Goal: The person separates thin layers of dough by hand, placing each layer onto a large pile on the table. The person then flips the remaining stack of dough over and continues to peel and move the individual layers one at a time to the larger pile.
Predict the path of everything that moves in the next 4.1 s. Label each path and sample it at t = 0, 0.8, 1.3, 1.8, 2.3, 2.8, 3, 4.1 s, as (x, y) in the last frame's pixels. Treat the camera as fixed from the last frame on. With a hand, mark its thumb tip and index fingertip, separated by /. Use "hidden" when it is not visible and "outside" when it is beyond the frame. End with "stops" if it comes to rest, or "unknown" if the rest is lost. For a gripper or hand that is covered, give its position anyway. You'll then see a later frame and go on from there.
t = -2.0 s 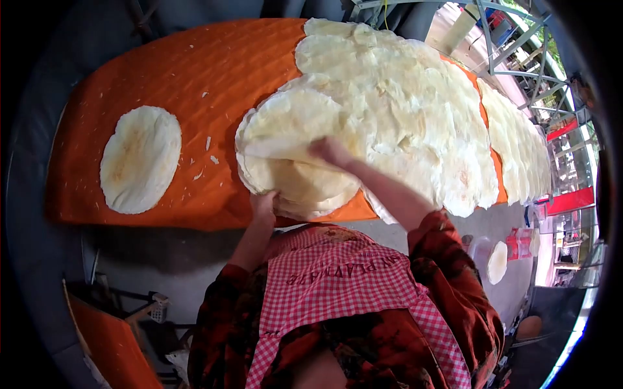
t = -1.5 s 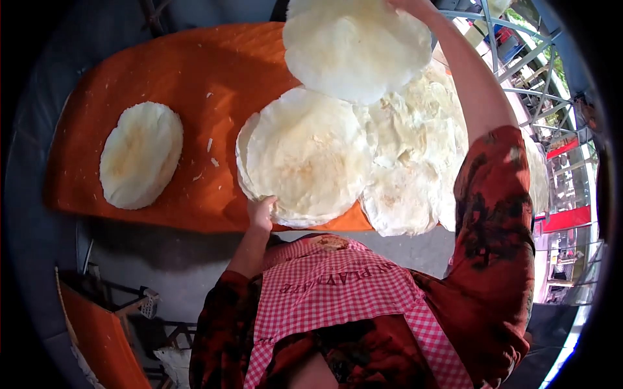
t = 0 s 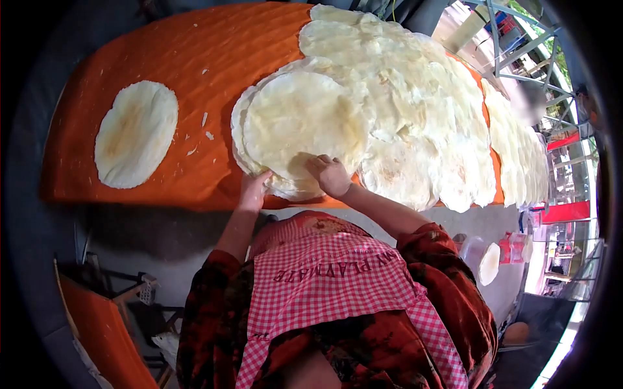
stack of thin round dough sheets: (302, 126) (289, 77) (297, 124) (303, 126) (307, 127) (294, 118) (290, 118) (306, 21)
left hand: (269, 172)/(265, 162) (270, 172)/(268, 164) (282, 182)/(283, 173) (292, 180)/(282, 167) (296, 174)/(284, 164) (295, 173)/(284, 161) (289, 175)/(282, 168) (290, 181)/(277, 172)
right hand: (316, 177)/(308, 164) (327, 87)/(317, 80) (314, 168)/(305, 157) (314, 172)/(306, 156) (312, 177)/(308, 151) (311, 159)/(305, 145) (311, 161)/(302, 152) outside

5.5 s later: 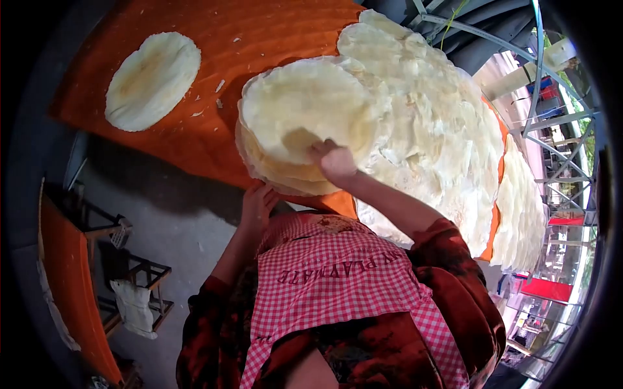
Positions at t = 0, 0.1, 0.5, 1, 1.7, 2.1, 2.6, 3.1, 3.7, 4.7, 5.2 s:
stack of thin round dough sheets: (307, 113) (305, 119) (303, 123) (310, 96) (305, 124) (304, 124) (305, 124) (306, 122) (307, 121) (363, 36) outside
left hand: (268, 184)/(268, 181) (268, 183)/(266, 181) (267, 185)/(270, 181) (268, 183)/(275, 179) (291, 174)/(283, 161) (295, 171)/(282, 157) (299, 170)/(282, 154) (296, 175)/(284, 158) (297, 174)/(281, 154) unknown
right hand: (320, 160)/(313, 152) (316, 169)/(312, 160) (309, 183)/(307, 163) (345, 126)/(328, 119) (310, 174)/(313, 167) (317, 170)/(316, 162) (313, 176)/(311, 164) (315, 168)/(313, 162) (310, 178)/(311, 161) unknown

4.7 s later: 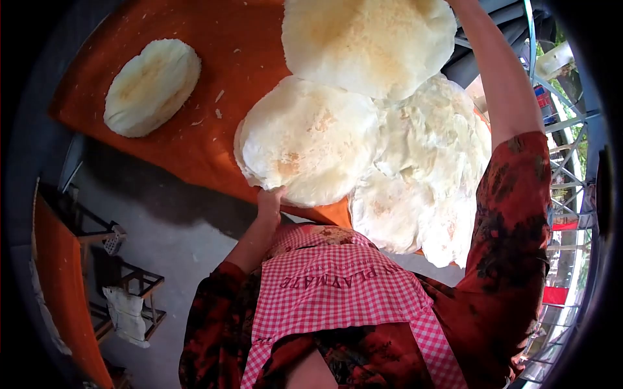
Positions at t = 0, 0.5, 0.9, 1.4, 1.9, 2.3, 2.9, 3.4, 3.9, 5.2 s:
stack of thin round dough sheets: (364, 53) outside (304, 131) (301, 136) (296, 119) (297, 134) (301, 135) (306, 136) (309, 139) (311, 137)

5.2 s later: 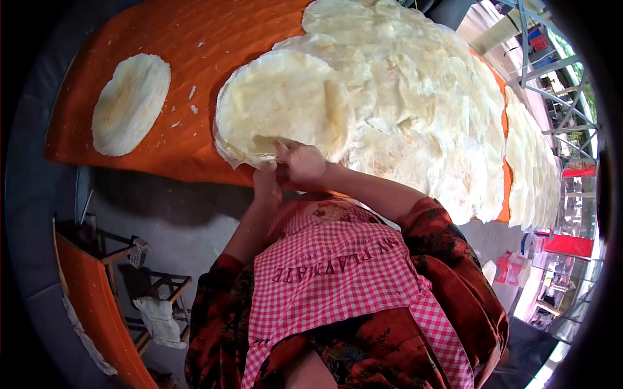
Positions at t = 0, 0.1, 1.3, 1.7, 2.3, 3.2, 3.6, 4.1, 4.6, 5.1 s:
stack of thin round dough sheets: (283, 107) (283, 108) outside (263, 74) (270, 104) (274, 111) (271, 111) (245, 85) (265, 116) (265, 112)
left hand: (277, 161)/(278, 154) (277, 162)/(278, 157) (274, 167)/(273, 165) (259, 168)/(268, 163) (255, 168)/(264, 159) (261, 167)/(264, 158) (259, 162)/(263, 156) (238, 170)/(241, 171) (235, 168)/(241, 169) (241, 167)/(241, 161)
right hand: (282, 172)/(279, 141) (281, 171)/(278, 141) outside (290, 86)/(286, 85) (289, 155)/(285, 149) (269, 171)/(273, 146) (272, 171)/(269, 144) (276, 118)/(260, 114) (272, 178)/(267, 167) (270, 168)/(271, 156)

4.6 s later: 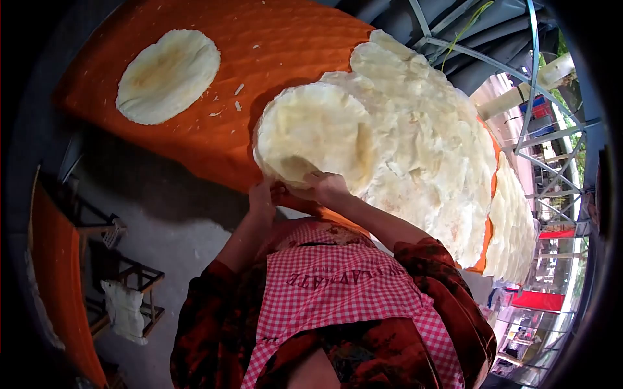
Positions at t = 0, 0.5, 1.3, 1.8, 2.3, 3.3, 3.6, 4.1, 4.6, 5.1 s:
stack of thin round dough sheets: (313, 136) (316, 132) (352, 81) (369, 31) (317, 130) (270, 120) (269, 121) (275, 117) (264, 119) (260, 117)
left hand: (272, 176)/(275, 178) (280, 176)/(280, 170) (289, 180)/(290, 181) (290, 181)/(290, 181) (293, 180)/(297, 176) (227, 140)/(226, 136) (226, 139)/(224, 136) (226, 140)/(227, 138) (224, 137)/(226, 133) (217, 131)/(226, 132)
right hand: (305, 193)/(304, 182) (307, 184)/(308, 174) (378, 64)/(376, 56) (385, 81)/(374, 76) (313, 185)/(314, 174) (323, 123)/(323, 124) (319, 128)/(326, 129) (263, 171)/(262, 147) (248, 164)/(252, 146) (243, 170)/(246, 145)

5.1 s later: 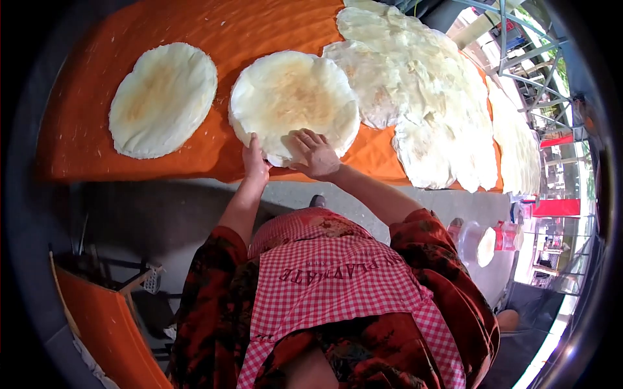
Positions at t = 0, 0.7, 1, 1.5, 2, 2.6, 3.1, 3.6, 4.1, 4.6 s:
left hand: (253, 134)/(257, 132) (241, 137)/(256, 129) (271, 158)/(261, 138) (270, 157)/(259, 136) (264, 148)/(260, 134) (260, 143)/(258, 132) (266, 133)/(258, 122) (263, 146)/(256, 136) stops
right hand: (298, 163)/(294, 138) (306, 149)/(297, 137) (312, 125)/(306, 118) (307, 174)/(298, 145) (329, 94)/(321, 90) (298, 145)/(293, 136) (367, 135)/(338, 135) (355, 129)/(353, 138) (342, 117)/(346, 117) (345, 116)/(360, 111)

